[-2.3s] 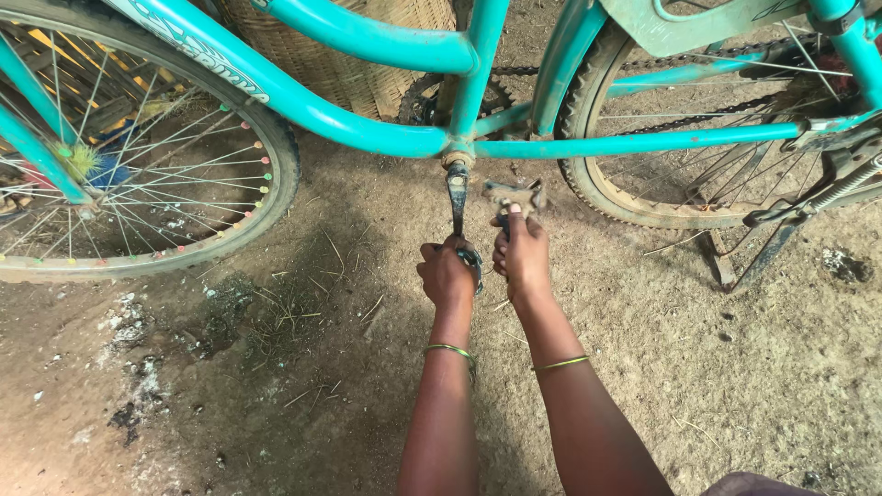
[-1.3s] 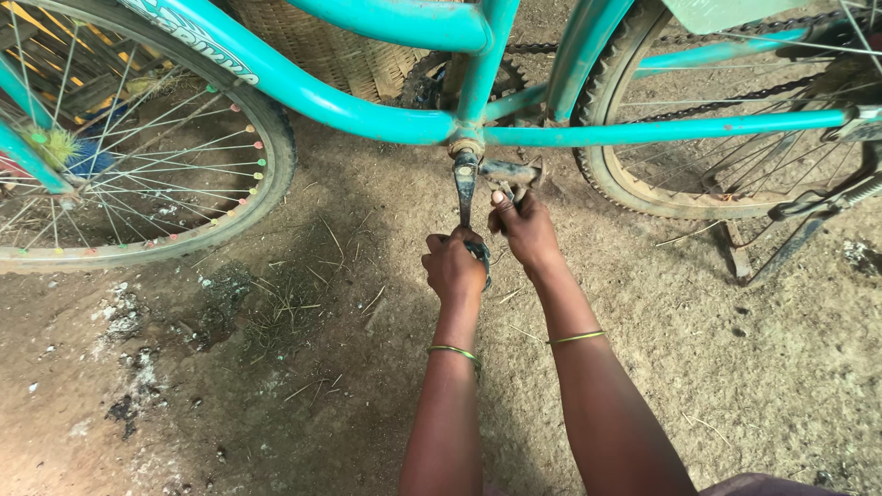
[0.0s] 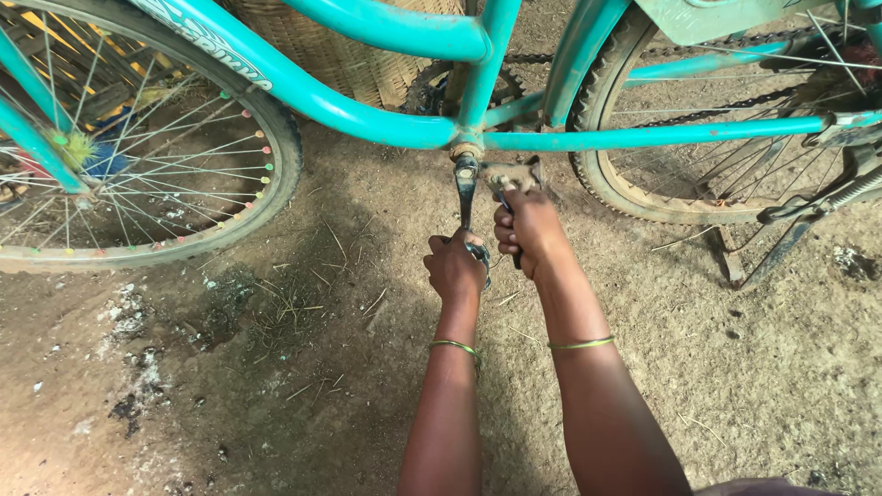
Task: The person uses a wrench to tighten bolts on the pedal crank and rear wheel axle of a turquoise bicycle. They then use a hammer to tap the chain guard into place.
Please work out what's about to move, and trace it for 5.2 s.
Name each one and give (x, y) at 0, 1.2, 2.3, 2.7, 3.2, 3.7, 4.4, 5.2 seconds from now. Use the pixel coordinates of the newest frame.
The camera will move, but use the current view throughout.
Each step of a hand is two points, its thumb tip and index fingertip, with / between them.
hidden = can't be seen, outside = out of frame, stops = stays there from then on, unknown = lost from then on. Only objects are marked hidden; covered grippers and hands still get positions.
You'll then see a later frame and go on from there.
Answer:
left hand: (472, 265)/(475, 245) (476, 262)/(479, 245) (476, 257)/(477, 240) (475, 262)/(474, 242) (478, 255)/(476, 243) (475, 244)/(475, 244) stops
right hand: (508, 189)/(509, 201) (525, 198)/(522, 184) (509, 187)/(498, 202) (497, 191)/(495, 214) (504, 192)/(505, 190) (508, 202)/(517, 202) (528, 186)/(514, 201) (490, 196)/(483, 217)

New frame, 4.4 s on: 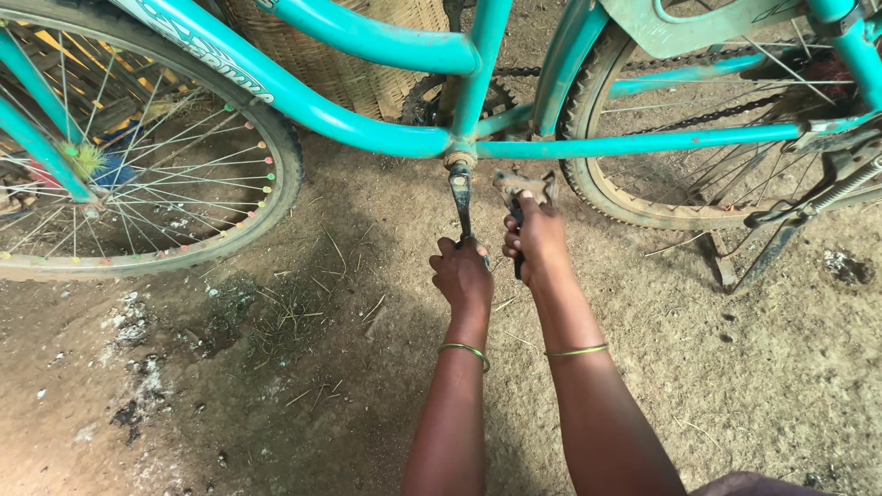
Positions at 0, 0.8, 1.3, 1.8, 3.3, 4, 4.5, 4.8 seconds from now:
metal socket wrench with black handle: (521, 196) (503, 199) (511, 204) (504, 200) (503, 194) (496, 209) (486, 187) (486, 187)
left hand: (474, 254)/(476, 254) (473, 251)/(472, 253) (479, 255)/(479, 255) (480, 251)/(480, 253) (475, 267)/(478, 256) (509, 251)/(469, 198) (446, 204)/(443, 180) (446, 197)/(444, 174)
right hand: (528, 195)/(515, 210) (492, 206)/(486, 226) (501, 213)/(506, 210) (501, 211)/(518, 190) (505, 192)/(496, 205) (498, 193)/(471, 198) (486, 180)/(475, 192) (479, 197)/(533, 148)

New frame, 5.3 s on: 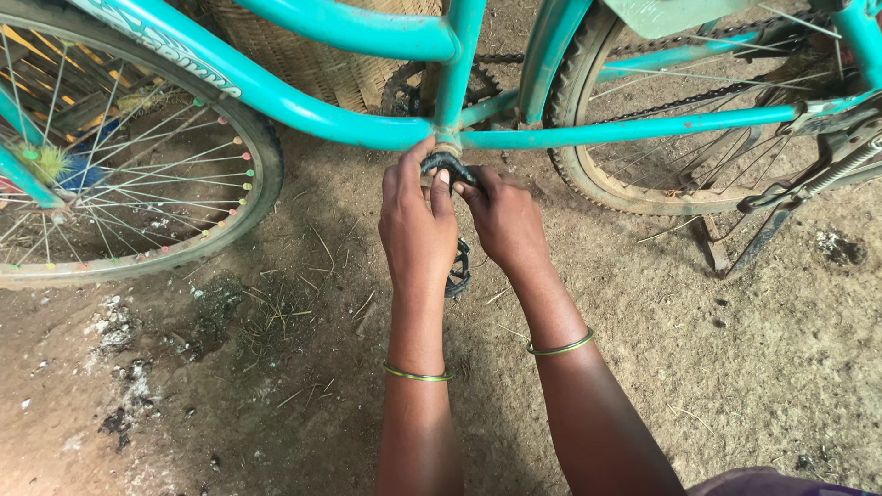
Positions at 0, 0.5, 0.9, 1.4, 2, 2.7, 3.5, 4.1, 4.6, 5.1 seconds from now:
metal socket wrench with black handle: (460, 174) (481, 200) (502, 207) (506, 190) (491, 193) (488, 192) (487, 188) (488, 193) (473, 197) (463, 199)
left hand: (444, 177)/(426, 139) (424, 184)/(408, 144) (430, 195)/(411, 158) (443, 197)/(425, 166) (538, 230)/(519, 246) (500, 238)/(482, 236) (497, 232)/(485, 227) (485, 232)/(476, 225) (455, 193)/(474, 206) (471, 188)/(483, 191)
right hand: (460, 187)/(472, 176) (489, 187)/(466, 193) (505, 191)/(491, 189) (488, 191)/(497, 184) (476, 195)/(472, 180) (482, 199)/(488, 162) (507, 181)/(502, 162) (504, 180)/(511, 165) (478, 216)/(481, 188) (487, 209)/(477, 209)

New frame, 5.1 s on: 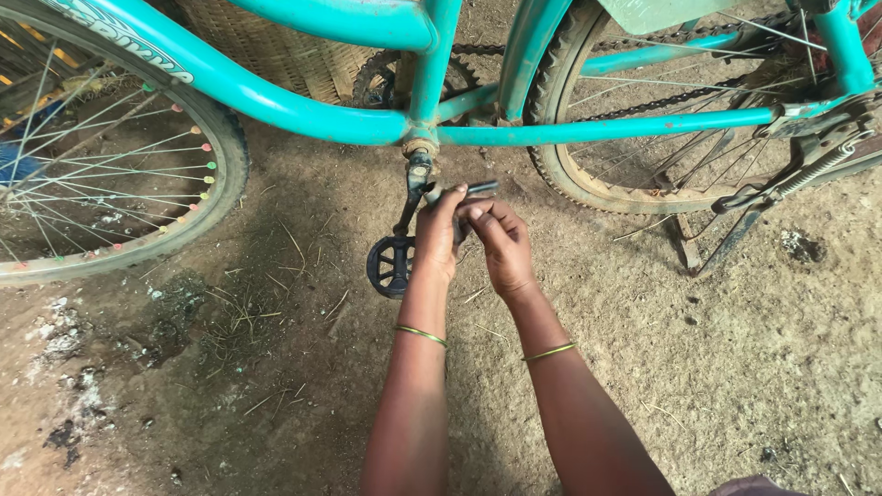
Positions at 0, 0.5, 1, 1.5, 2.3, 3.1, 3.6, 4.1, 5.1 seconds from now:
metal socket wrench with black handle: (452, 200) (448, 229) (484, 229) (473, 198) (473, 181) (457, 207) (448, 234) (497, 151) (815, 184)
left hand: (461, 188)/(472, 192) (454, 206)/(460, 215) (469, 193)/(471, 219) (487, 178)/(477, 200) (462, 168)/(477, 165) (462, 184)/(459, 186) (434, 181)/(430, 192) (463, 148)/(456, 115) (741, 185)/(751, 163)
right hand: (477, 211)/(467, 210) (545, 195)/(539, 196) (563, 180)/(549, 213) (515, 174)/(510, 209) (487, 184)/(492, 187) (453, 243)/(461, 227) (461, 231)/(457, 200) (479, 186)/(520, 149) (800, 175)/(787, 177)

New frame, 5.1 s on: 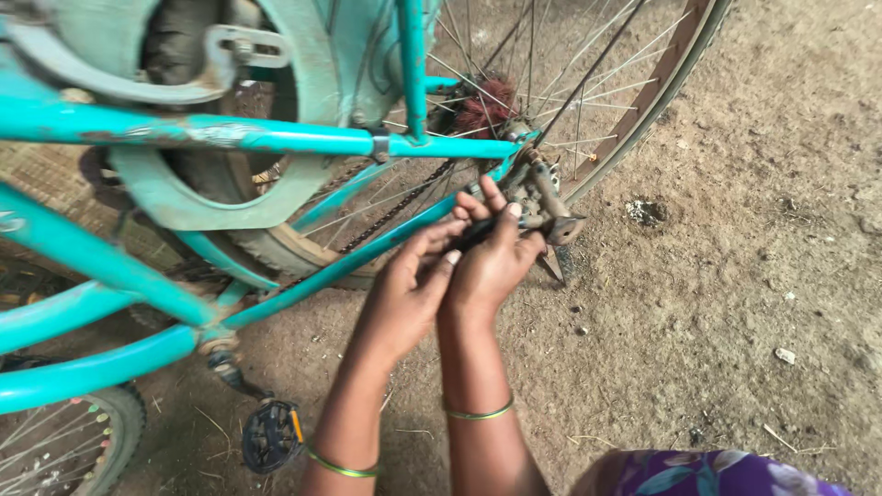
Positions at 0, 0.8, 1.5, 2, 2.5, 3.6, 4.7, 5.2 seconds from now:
metal socket wrench with black handle: (531, 214) (557, 190) (539, 205) (541, 205) (538, 205) (527, 209) (526, 205) (543, 210)
left hand: (457, 257)/(462, 226) (502, 225)/(487, 219) (526, 238)/(523, 233) (534, 240)/(527, 237) (530, 239)/(539, 224) (525, 226)/(502, 221) (489, 200)/(488, 226) (529, 212)/(518, 224)
right hand: (519, 207)/(519, 205) (544, 193)/(551, 183) (572, 206)/(563, 204) (556, 202)/(579, 200) (545, 206)/(578, 198) (539, 198)/(553, 203) (539, 199)/(549, 197) (572, 200)/(580, 200)

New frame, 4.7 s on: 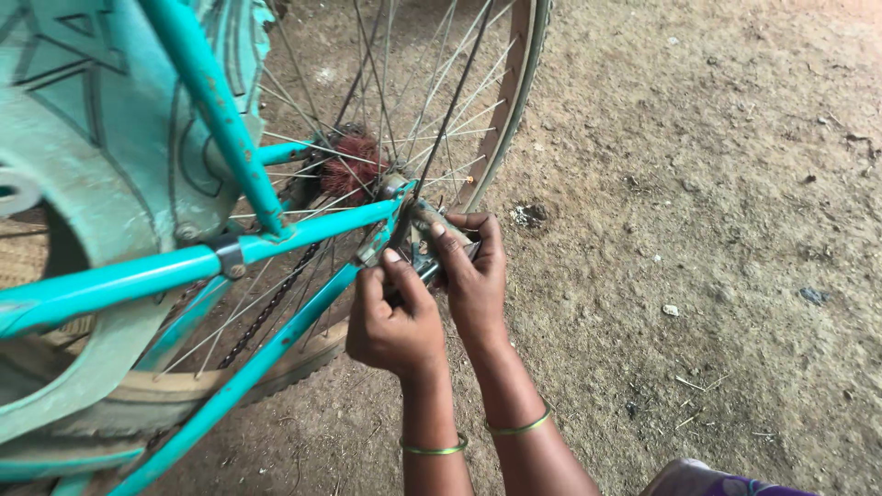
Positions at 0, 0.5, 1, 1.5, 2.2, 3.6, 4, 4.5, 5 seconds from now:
metal socket wrench with black handle: (431, 241) (451, 243) (432, 249) (430, 247) (424, 241) (468, 277) (457, 274) (464, 270) (465, 262)
left hand: (388, 249)/(396, 276) (436, 251)/(429, 267) (433, 260)/(422, 265) (439, 257)/(410, 254) (390, 252)/(398, 266) (484, 293)/(461, 307) (473, 295)/(450, 316) (485, 298)/(483, 297) (498, 265)/(497, 261)
right hand: (443, 230)/(452, 224) (477, 224)/(486, 221) (457, 233)/(462, 233) (441, 233)/(449, 221) (434, 225)/(447, 217) (486, 261)/(486, 274) (469, 261)/(472, 274) (458, 271)/(478, 263) (467, 259)/(479, 247)

